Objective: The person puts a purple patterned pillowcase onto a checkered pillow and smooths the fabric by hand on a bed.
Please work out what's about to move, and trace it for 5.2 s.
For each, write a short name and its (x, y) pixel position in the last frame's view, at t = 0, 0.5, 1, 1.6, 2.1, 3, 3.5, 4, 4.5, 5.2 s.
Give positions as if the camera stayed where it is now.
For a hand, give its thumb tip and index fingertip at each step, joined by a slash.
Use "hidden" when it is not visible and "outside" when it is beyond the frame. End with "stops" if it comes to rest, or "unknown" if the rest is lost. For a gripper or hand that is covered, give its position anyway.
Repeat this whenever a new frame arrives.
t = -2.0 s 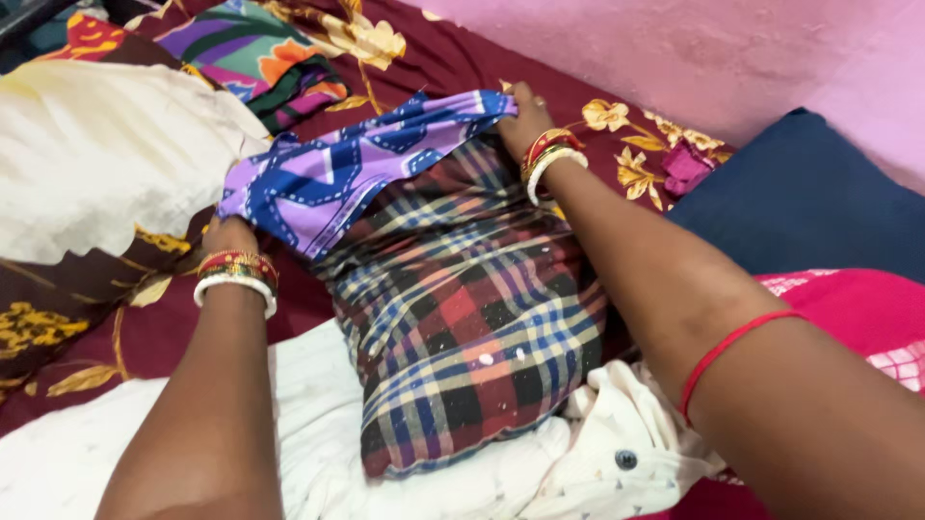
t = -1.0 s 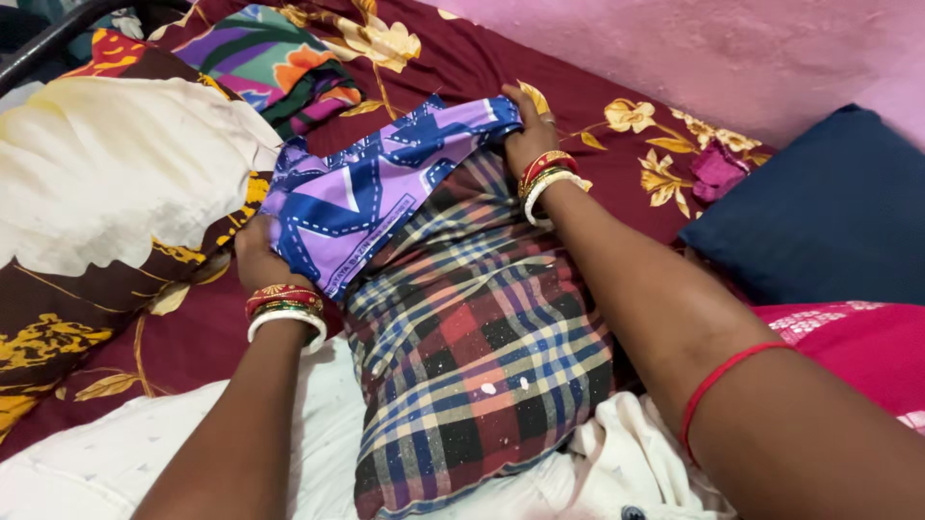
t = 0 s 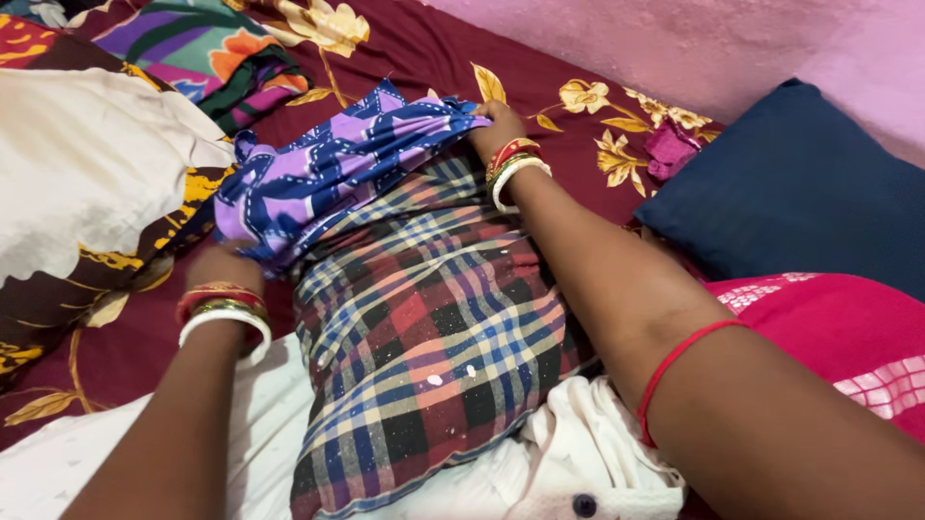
purple patterned pillowcase: (340, 170) (348, 170) (351, 174) (348, 192) (346, 194) (356, 219) (351, 221) (347, 221) (346, 194) outside
checkered pillow: (426, 318) (435, 332) (435, 334) (450, 361) (447, 370) (460, 355) (465, 351) (458, 346) (446, 330) (342, 112)
left hand: (243, 260)/(253, 247) (336, 239)/(335, 214) (319, 255)/(342, 237) (399, 273)/(412, 254) (349, 243)/(347, 237) (251, 213)/(210, 229) (246, 209)/(225, 231) (211, 262)/(267, 256) (241, 199)/(248, 217) outside
right hand: (469, 123)/(473, 117) (479, 166)/(466, 154) (479, 177)/(471, 156) (421, 197)/(413, 158) (407, 244)/(411, 235) (458, 161)/(477, 168) (409, 147)/(435, 137) (427, 151)/(472, 150) (419, 120)/(442, 105) outside

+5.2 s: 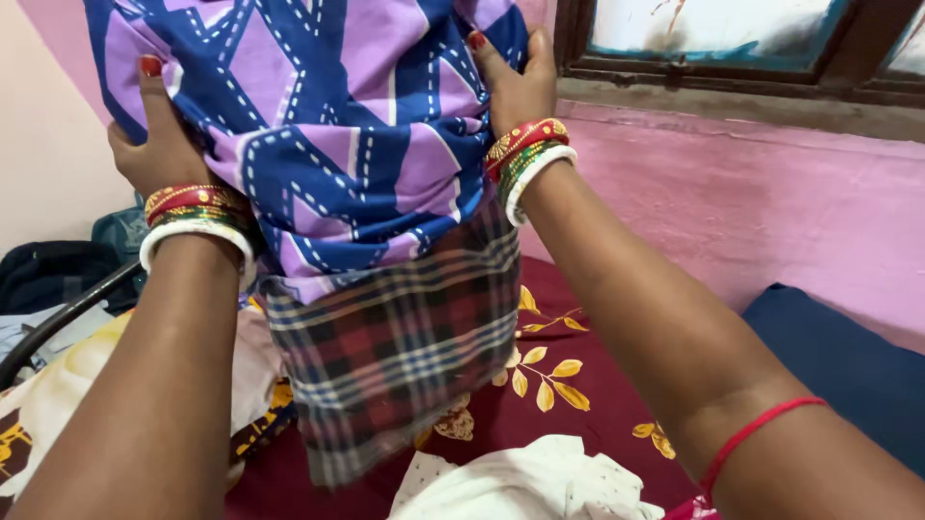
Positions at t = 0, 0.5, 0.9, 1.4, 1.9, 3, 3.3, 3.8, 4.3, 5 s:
purple patterned pillowcase: (325, 123) (368, 291) (381, 326) (426, 494) (390, 498) outside (445, 508) (416, 494) (433, 472) (417, 477)
checkered pillow: (397, 339) (330, 422) (319, 442) (402, 373) (410, 377) (402, 390) (413, 364) (392, 358) (406, 346) (426, 346)
left hand: (150, 78)/(160, 108) (253, 273)/(234, 278) (182, 347)/(260, 322) (287, 390)/(243, 423) (246, 370)/(285, 362) (408, 434)/(397, 415) (359, 388)/(346, 391) (331, 385)/(319, 376) (409, 427)/(398, 388) (383, 434)/(369, 420)
right hand: (477, 37)/(501, 47) (485, 204)/(494, 223) (532, 215)/(519, 222) (489, 424)/(491, 408) (462, 445)/(442, 418) (443, 437)/(456, 427) (483, 407)/(485, 381) (448, 373)/(455, 349) (454, 372)/(469, 350) (420, 418)/(434, 406)

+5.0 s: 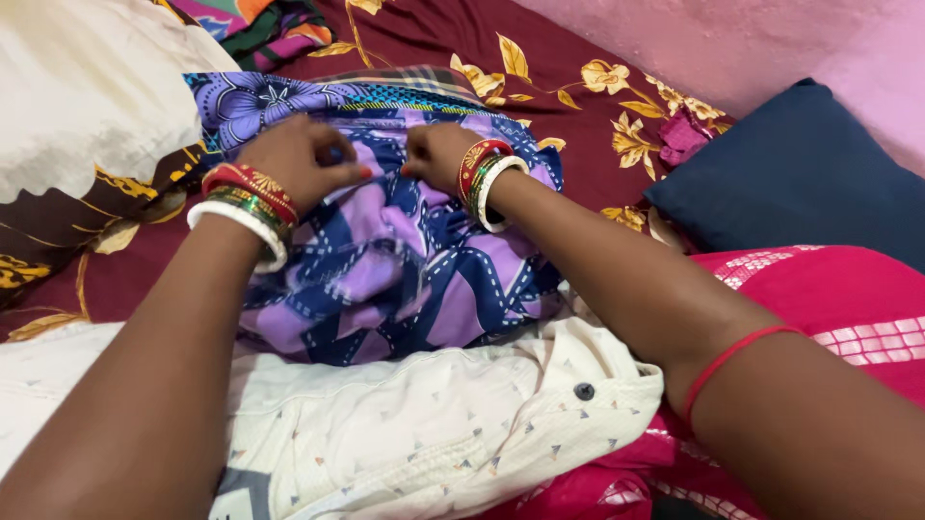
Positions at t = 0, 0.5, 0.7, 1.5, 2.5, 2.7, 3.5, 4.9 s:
purple patterned pillowcase: (397, 231) (406, 226) (399, 248) (392, 217) (394, 216) (397, 217) (398, 209) (406, 222)
left hand: (359, 179)/(340, 165) (368, 161)/(379, 161) (388, 211)/(396, 234) (341, 184)/(344, 136) (329, 195)/(317, 172) (337, 230)/(327, 221) (323, 210)/(301, 214) (391, 139)/(384, 127)
right hand: (401, 171)/(418, 160) (439, 147)/(439, 153) (431, 186)/(444, 182) (452, 72)/(457, 50) (411, 177)/(413, 169) (411, 169)/(430, 165) (420, 140)/(424, 134) (408, 127)/(421, 121)

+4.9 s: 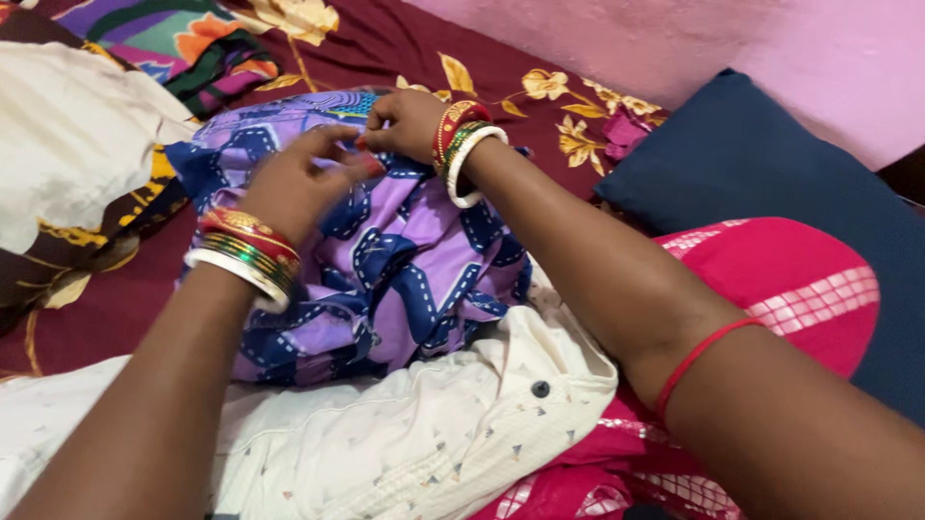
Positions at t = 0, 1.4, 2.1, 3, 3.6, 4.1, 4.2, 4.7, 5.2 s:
purple patterned pillowcase: (369, 238) (379, 233) (367, 226) (362, 263) (360, 225) (382, 244) (377, 249) (357, 242) (358, 231)
left hand: (344, 158)/(338, 146) (372, 191)/(369, 189) (354, 190)/(356, 176) (263, 155)/(229, 139) (221, 91)/(191, 58) (321, 150)/(291, 111) (313, 156)/(276, 115) (279, 176)/(198, 164) (248, 134)/(181, 122)
right hand: (363, 144)/(377, 137) (466, 147)/(479, 145) (451, 155)/(460, 136) (382, 153)/(387, 129) (364, 50)/(367, 39) (413, 114)/(423, 95) (411, 141)/(426, 111) (417, 138)/(444, 128) (432, 101)/(438, 103)

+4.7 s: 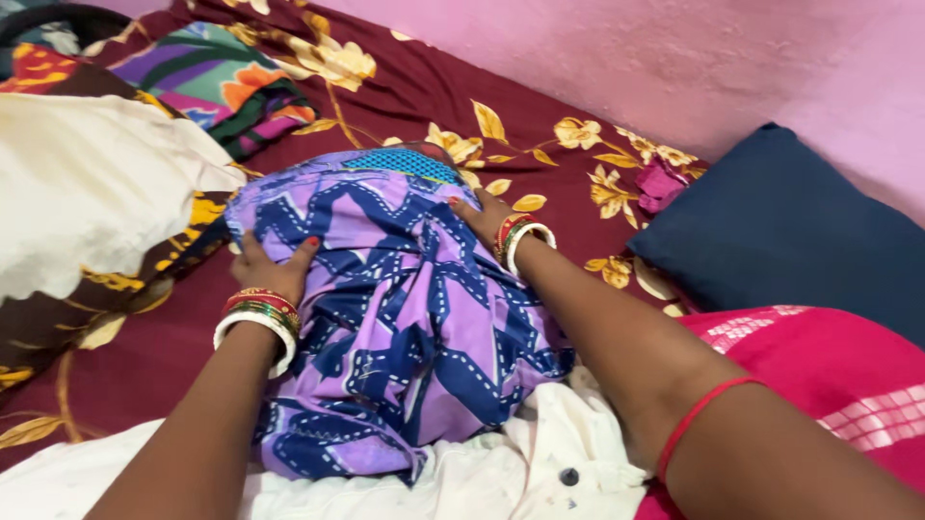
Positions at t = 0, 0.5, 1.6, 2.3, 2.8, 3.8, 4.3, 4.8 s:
purple patterned pillowcase: (390, 303) (392, 294) (377, 244) (381, 254) (376, 246) (378, 231) (373, 249) (368, 246)
checkered pillow: (422, 149) hidden (382, 95) (384, 97) (376, 89) (387, 90) (382, 100) (394, 96)
left hand: (318, 243)/(245, 230) (292, 206)/(232, 195) (363, 245)/(365, 229) (372, 265)/(376, 257) (363, 249)/(372, 243) (414, 249)/(438, 227) (447, 310)/(466, 278) (422, 266)/(394, 222)
right hand: (452, 202)/(478, 189) (467, 166)/(472, 166) (434, 232)/(432, 209) (438, 245)/(445, 222) (460, 195)/(478, 206) (504, 245)/(509, 234) (515, 219)/(505, 220) (466, 215)/(465, 222)

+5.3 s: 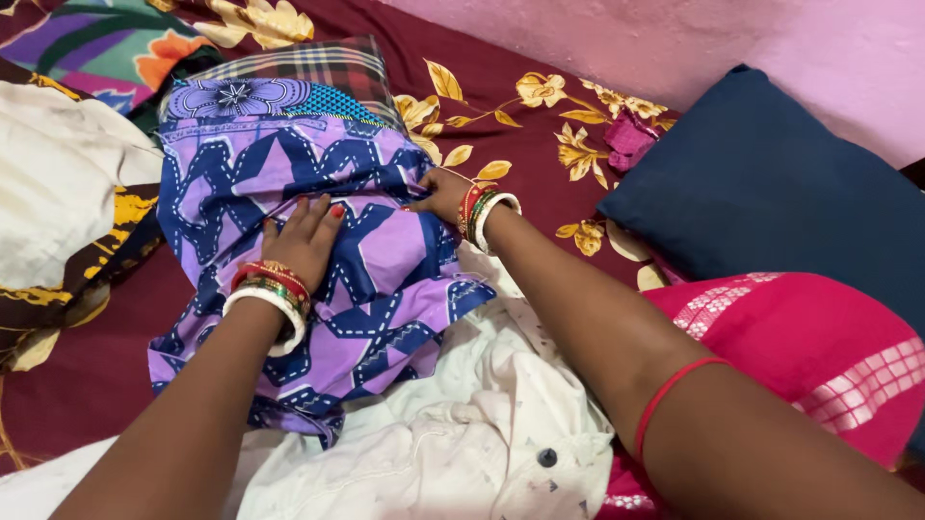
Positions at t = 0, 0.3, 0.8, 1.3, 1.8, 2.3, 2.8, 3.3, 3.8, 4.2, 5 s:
purple patterned pillowcase: (321, 246) (336, 261) (328, 253) (349, 256) (352, 264) (336, 239) (361, 263) (349, 242) (346, 253) (337, 244) (334, 236)
checkered pillow: (311, 66) (318, 86) (303, 72) (294, 80) (299, 94) (280, 58) (316, 100) (310, 65) (303, 82) (297, 90) (306, 87)
left hand: (330, 233)/(346, 209) (341, 239)/(330, 219) (245, 250)/(235, 246) (275, 232)/(259, 234) (227, 213)/(213, 209) (262, 201)/(222, 183) (274, 195)/(242, 169) (309, 208)/(302, 200) (282, 303)/(279, 264) (256, 264)/(234, 250) (235, 267)/(254, 263)
right hand: (401, 210)/(416, 194) (435, 168)/(438, 155) (387, 165)/(370, 110) (382, 197)/(382, 184) (387, 216)/(388, 209) (321, 187)/(325, 141) (321, 195)/(335, 191) (383, 203)/(386, 186) (381, 209)/(381, 176) (415, 234)/(419, 215) (439, 207)/(442, 190)

